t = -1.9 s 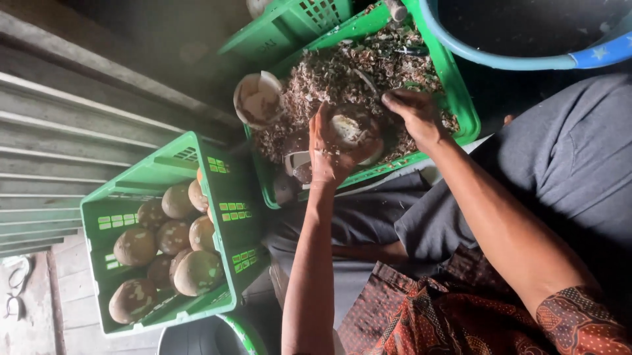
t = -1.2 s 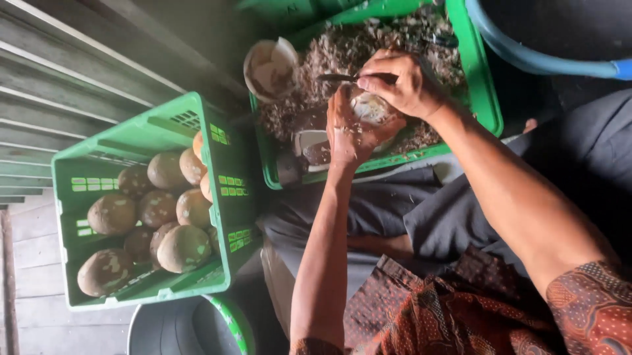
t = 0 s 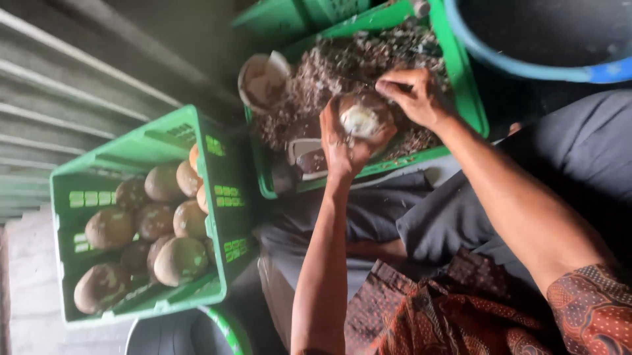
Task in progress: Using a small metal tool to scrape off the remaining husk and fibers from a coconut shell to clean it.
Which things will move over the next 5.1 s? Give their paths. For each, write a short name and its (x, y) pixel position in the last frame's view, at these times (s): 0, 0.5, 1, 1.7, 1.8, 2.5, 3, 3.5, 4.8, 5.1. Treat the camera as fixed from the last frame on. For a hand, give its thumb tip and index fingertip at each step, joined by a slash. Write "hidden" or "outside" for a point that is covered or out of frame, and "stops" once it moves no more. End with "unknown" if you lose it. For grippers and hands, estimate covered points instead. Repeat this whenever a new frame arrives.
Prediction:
partly scraped coconut: (363, 119) (361, 125) (360, 118) (367, 117) (362, 128) (365, 126) (369, 118) (370, 121) (375, 113) (373, 113)
small metal scraping knife: (369, 82) (335, 111) (375, 72) (342, 83) (328, 111) (348, 100) (372, 94) (337, 94) (369, 80) (369, 74)
left hand: (390, 136)/(340, 95) (397, 140)/(346, 95) (387, 138)/(334, 97) (394, 131)/(344, 91) (392, 137)/(355, 97) (390, 139)/(346, 102) (394, 137)/(347, 94) (397, 123)/(352, 108) (389, 122)/(344, 87) (400, 132)/(352, 91)
right hand: (378, 85)/(376, 86) (342, 112)/(343, 115) (390, 88)/(386, 83) (355, 89)/(354, 87) (343, 113)/(344, 112) (358, 109)/(355, 106) (380, 100)/(378, 98) (352, 94)/(349, 95) (378, 83)/(377, 81) (382, 84)/(379, 84)

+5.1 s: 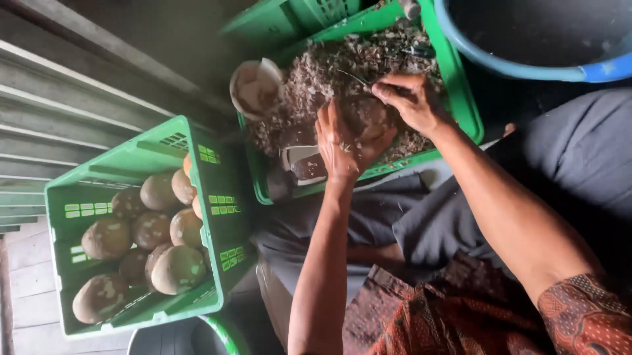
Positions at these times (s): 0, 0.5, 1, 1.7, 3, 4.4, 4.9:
partly scraped coconut: (364, 119) (366, 123) (366, 124) (367, 134) (368, 128) (366, 121) (368, 121)
small metal scraping knife: (358, 80) (372, 77) (372, 74) (352, 105) (348, 102) (354, 93) (363, 89)
left hand: (392, 137)/(342, 97) (376, 121)/(341, 96) (366, 116)/(335, 92) (388, 126)/(339, 95) (384, 137)/(343, 103) (389, 138)/(343, 92) (388, 141)/(344, 94)
right hand: (372, 90)/(369, 90) (380, 87)/(379, 86) (381, 93)/(379, 91) (362, 107)/(365, 105) (359, 109)/(361, 109) (363, 96)/(365, 98) (370, 96)/(369, 93)

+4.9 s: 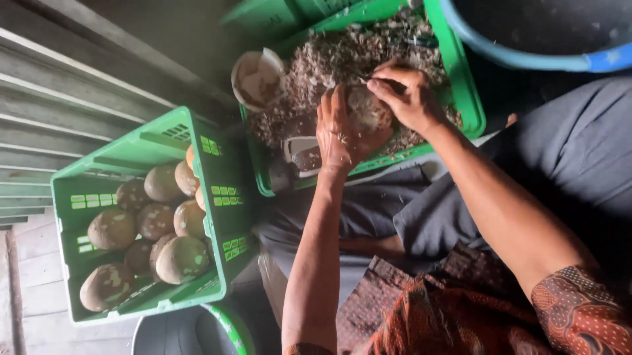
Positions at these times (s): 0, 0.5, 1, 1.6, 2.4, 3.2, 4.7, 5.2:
small metal scraping knife: (362, 78) (368, 86) (356, 81) (364, 80) (357, 83) (380, 61) (359, 87) (384, 61)
left hand: (387, 132)/(343, 84) (386, 123)/(337, 84) (393, 116)/(342, 83) (395, 124)/(342, 77) (395, 126)/(345, 81) (375, 124)/(332, 79) (389, 94)/(351, 64) (379, 144)/(357, 79)
right hand: (369, 85)/(369, 82) (378, 93)/(378, 92) (363, 85)/(365, 88) (374, 84)/(372, 84) (365, 85)/(363, 85) (386, 73)/(387, 67) (372, 94)/(371, 89) (391, 76)/(394, 72)

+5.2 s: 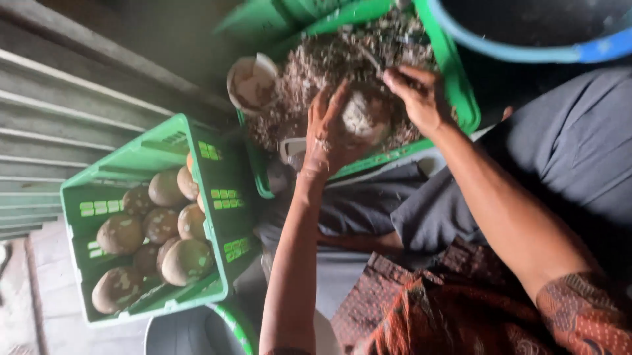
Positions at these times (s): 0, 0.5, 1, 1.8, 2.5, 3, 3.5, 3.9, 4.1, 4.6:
partly scraped coconut: (365, 115) (356, 109) (361, 108) (356, 106) (353, 116) (353, 106) (359, 115) (364, 109) (362, 105) (360, 111)
small metal scraping knife: (373, 62) (361, 88) (345, 77) (324, 85) (341, 100) (334, 87) (344, 89) (364, 74) (369, 72) (353, 90)
left hand: (373, 145)/(346, 82) (385, 122)/(332, 75) (385, 124)/(340, 83) (382, 116)/(328, 84) (375, 123)/(338, 94) (373, 122)/(330, 83) (388, 129)/(341, 85) (387, 125)/(337, 84) (386, 123)/(327, 85) (385, 122)/(343, 95)
right hand: (380, 77)/(384, 73) (369, 92)/(369, 90) (353, 77)/(352, 74) (344, 81)/(345, 83) (352, 104)/(351, 101) (349, 94)/(347, 88) (358, 97)/(356, 93) (371, 80)/(371, 74) (382, 78)/(376, 70) (362, 96)/(362, 95)

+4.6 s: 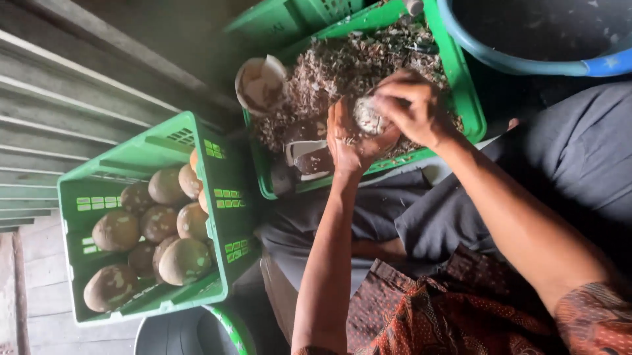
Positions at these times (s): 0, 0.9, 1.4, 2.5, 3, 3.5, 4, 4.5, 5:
partly scraped coconut: (371, 117) (374, 108) (371, 114) (379, 106) (378, 113) (370, 116) (376, 111) (374, 115) (373, 109)
small metal scraping knife: (365, 96) (361, 83) (338, 104) (383, 79) (379, 86) (390, 65) (359, 84) (363, 91) (376, 84)
left hand: (396, 129)/(355, 100) (399, 117)/(354, 99) (395, 118)/(346, 94) (399, 119)/(348, 91) (401, 132)/(347, 98) (389, 139)/(347, 84) (400, 128)/(354, 85) stops
right hand: (374, 102)/(374, 101) (370, 85)/(369, 87) (354, 103)/(352, 101) (388, 83)/(392, 84) (390, 92)/(388, 89) (401, 82)/(397, 84) (371, 88)/(373, 98) (376, 101)/(373, 97) (382, 89)/(382, 86)

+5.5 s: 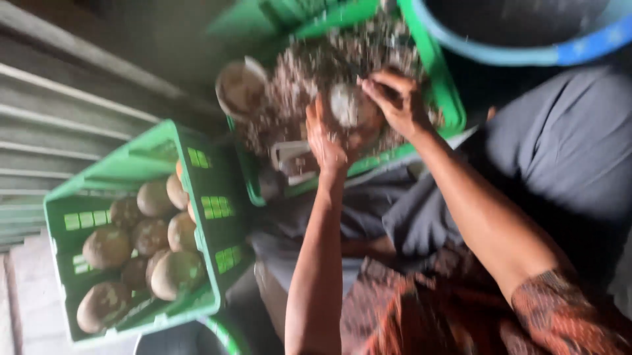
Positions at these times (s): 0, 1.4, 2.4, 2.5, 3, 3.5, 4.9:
small metal scraping knife: (357, 77) (332, 93) (353, 83) (325, 99) (334, 94) (342, 82) (334, 82)
left hand: (365, 133)/(321, 92) (379, 136)/(338, 94) (380, 135)/(333, 82) (379, 131)/(331, 82) (350, 121)/(325, 92) (378, 120)/(332, 83) (371, 111)/(323, 73)
right hand: (358, 84)/(362, 78) (348, 98)/(347, 97) (360, 90)/(360, 85) (345, 103)/(344, 99) (354, 98)/(351, 98) (351, 89)/(350, 81) (348, 90)/(345, 93)

